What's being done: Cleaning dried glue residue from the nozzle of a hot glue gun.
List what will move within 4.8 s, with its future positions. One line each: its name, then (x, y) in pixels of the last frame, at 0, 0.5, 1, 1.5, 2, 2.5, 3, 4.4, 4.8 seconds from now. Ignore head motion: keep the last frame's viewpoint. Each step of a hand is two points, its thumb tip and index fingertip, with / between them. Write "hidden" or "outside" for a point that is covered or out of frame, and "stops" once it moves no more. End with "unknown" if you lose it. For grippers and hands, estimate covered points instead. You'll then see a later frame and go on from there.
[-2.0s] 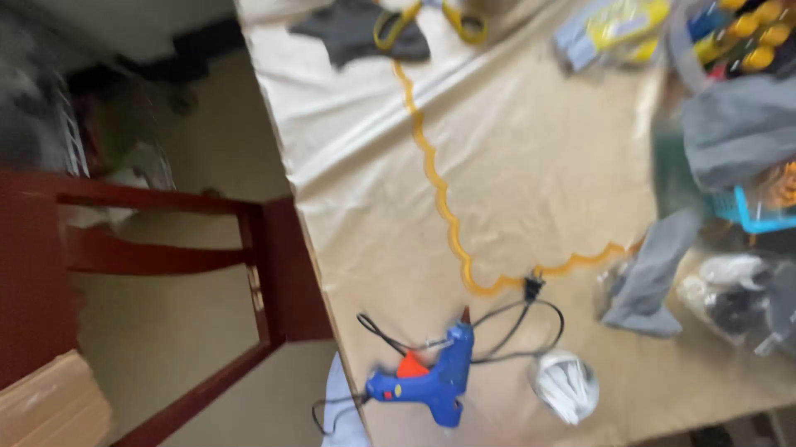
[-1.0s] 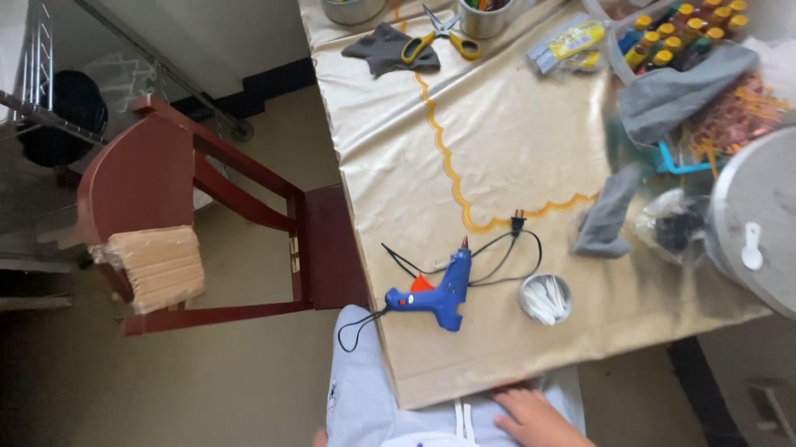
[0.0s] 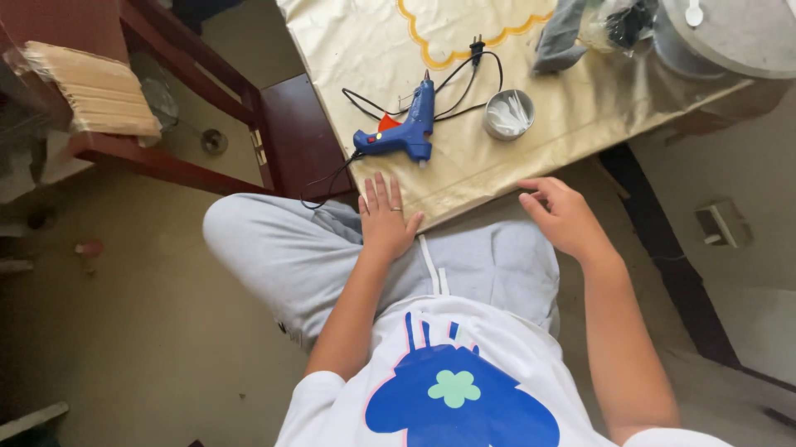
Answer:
blue hot glue gun: (413, 130) (413, 130) (409, 238) (423, 251) (445, 275) (435, 281) (426, 282) (427, 297) (429, 295)
left hand: (421, 217)/(392, 179) (416, 234)/(402, 211) (404, 270)/(395, 230) (442, 258)/(409, 227) (452, 278)/(429, 243) (448, 268)/(429, 253) (419, 266)/(435, 246) (447, 286)/(430, 266) (451, 287)/(431, 269)
right hand: (524, 200)/(521, 184) (508, 251)/(502, 241) (458, 340)/(453, 334) (438, 297)/(447, 265) (451, 278)/(440, 263) (449, 273)/(444, 246) (432, 281)/(446, 243) (449, 282)/(456, 280) (453, 273)/(454, 275)

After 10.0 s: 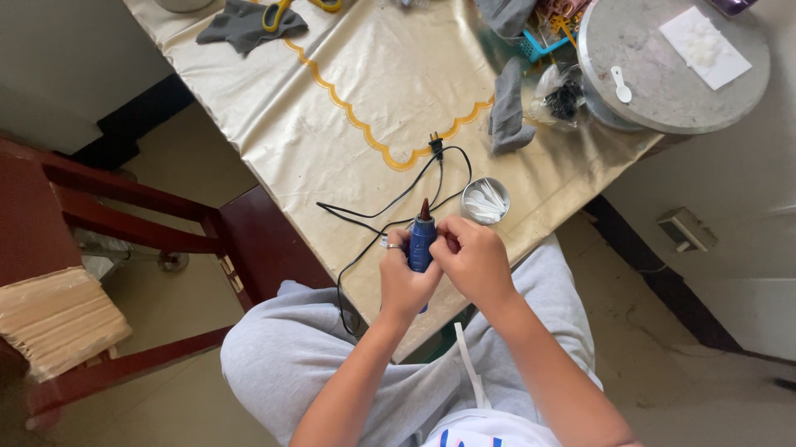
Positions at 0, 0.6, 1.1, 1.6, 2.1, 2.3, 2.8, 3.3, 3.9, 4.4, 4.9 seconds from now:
left hand: (444, 251)/(417, 243) (441, 250)/(415, 243) (444, 251)/(418, 243) (430, 239)/(408, 234) (443, 244)/(416, 239) (443, 246)/(418, 238) (440, 246)/(417, 239) (438, 244)/(416, 237) (441, 246)/(418, 234) (440, 252)/(411, 244) (434, 253)/(420, 241)
right hand: (436, 241)/(441, 236) (434, 242)/(438, 237) (439, 242)/(444, 238) (425, 238)/(429, 219) (431, 239)/(440, 230) (431, 240)/(438, 231) (434, 236)/(439, 229) (434, 236)/(435, 227) (440, 232)/(445, 230) (434, 241)/(440, 238) (437, 239)/(439, 241)

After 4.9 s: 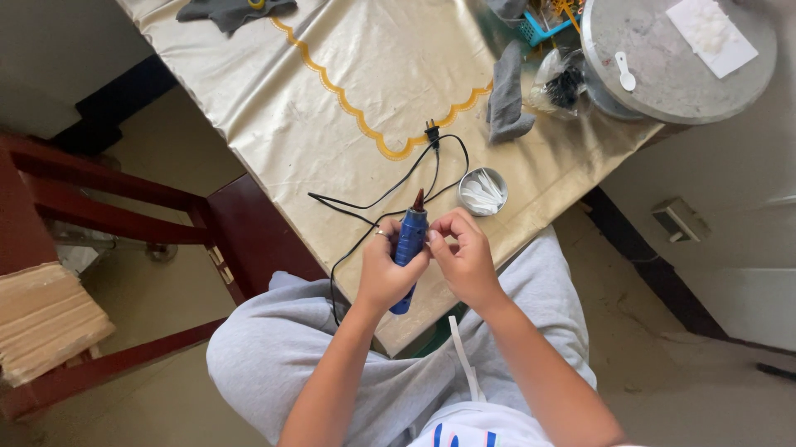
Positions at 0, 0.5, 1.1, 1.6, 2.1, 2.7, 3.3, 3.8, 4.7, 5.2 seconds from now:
left hand: (429, 248)/(414, 235) (415, 236)/(419, 231) (395, 216)/(406, 229) (400, 216)/(407, 228) (427, 232)/(422, 233) (426, 240)/(422, 235) (416, 226)/(419, 229) (421, 232)/(421, 239) (427, 238)/(420, 244) (426, 238)/(422, 244)
right hand: (432, 233)/(434, 235) (435, 235)/(426, 230) (432, 244)/(420, 232) (432, 244)/(420, 232) (435, 242)/(432, 216) (433, 239)/(429, 216) (440, 241)/(455, 213) (431, 316)/(423, 246) (430, 305)/(427, 257) (431, 307)/(425, 256)

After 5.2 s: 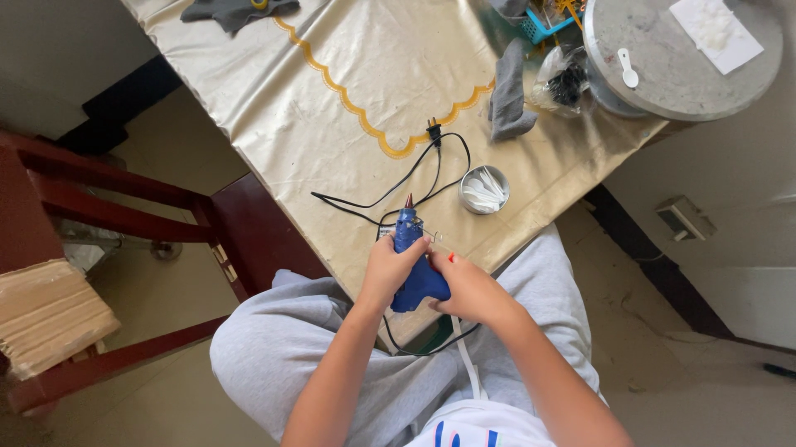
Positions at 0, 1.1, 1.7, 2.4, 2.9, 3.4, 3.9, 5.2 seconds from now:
left hand: (426, 237)/(422, 243) (426, 238)/(422, 244) (427, 238)/(422, 246) (423, 235)/(420, 241) (405, 221)/(407, 230) (406, 224)/(407, 228) (416, 233)/(410, 235) (424, 239)/(419, 244)
right hand: (431, 306)/(425, 255) (432, 308)/(426, 258) (432, 308)/(427, 257) (420, 309)/(438, 259) (425, 286)/(429, 241) (426, 281)/(421, 240) (415, 286)/(428, 274) (425, 278)/(435, 268)

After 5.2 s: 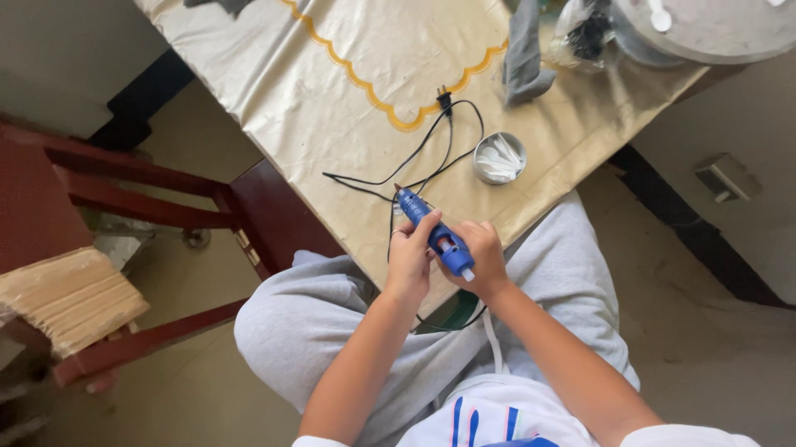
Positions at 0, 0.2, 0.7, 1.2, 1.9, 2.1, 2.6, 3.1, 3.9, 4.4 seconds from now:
blue hot glue gun: (438, 233) (465, 222) (485, 210) (485, 199) (515, 210) (505, 210) (509, 216) (474, 228) (495, 212) (479, 231)
left hand: (434, 213)/(430, 219) (437, 206)/(448, 215) (458, 208)/(458, 203) (430, 203)/(439, 193) (480, 215)/(472, 214) (471, 214)/(465, 211) (474, 248)/(466, 234) (383, 207)/(403, 232) (456, 236)/(447, 220) (398, 219)/(393, 201)
right hand: (437, 253)/(447, 242) (457, 244)/(467, 236) (474, 237)/(480, 235) (477, 234)/(480, 225) (508, 237)/(495, 239) (501, 237)/(484, 238) (509, 248)/(489, 241) (484, 266)/(466, 262) (491, 248)/(478, 236) (485, 277)/(467, 269)

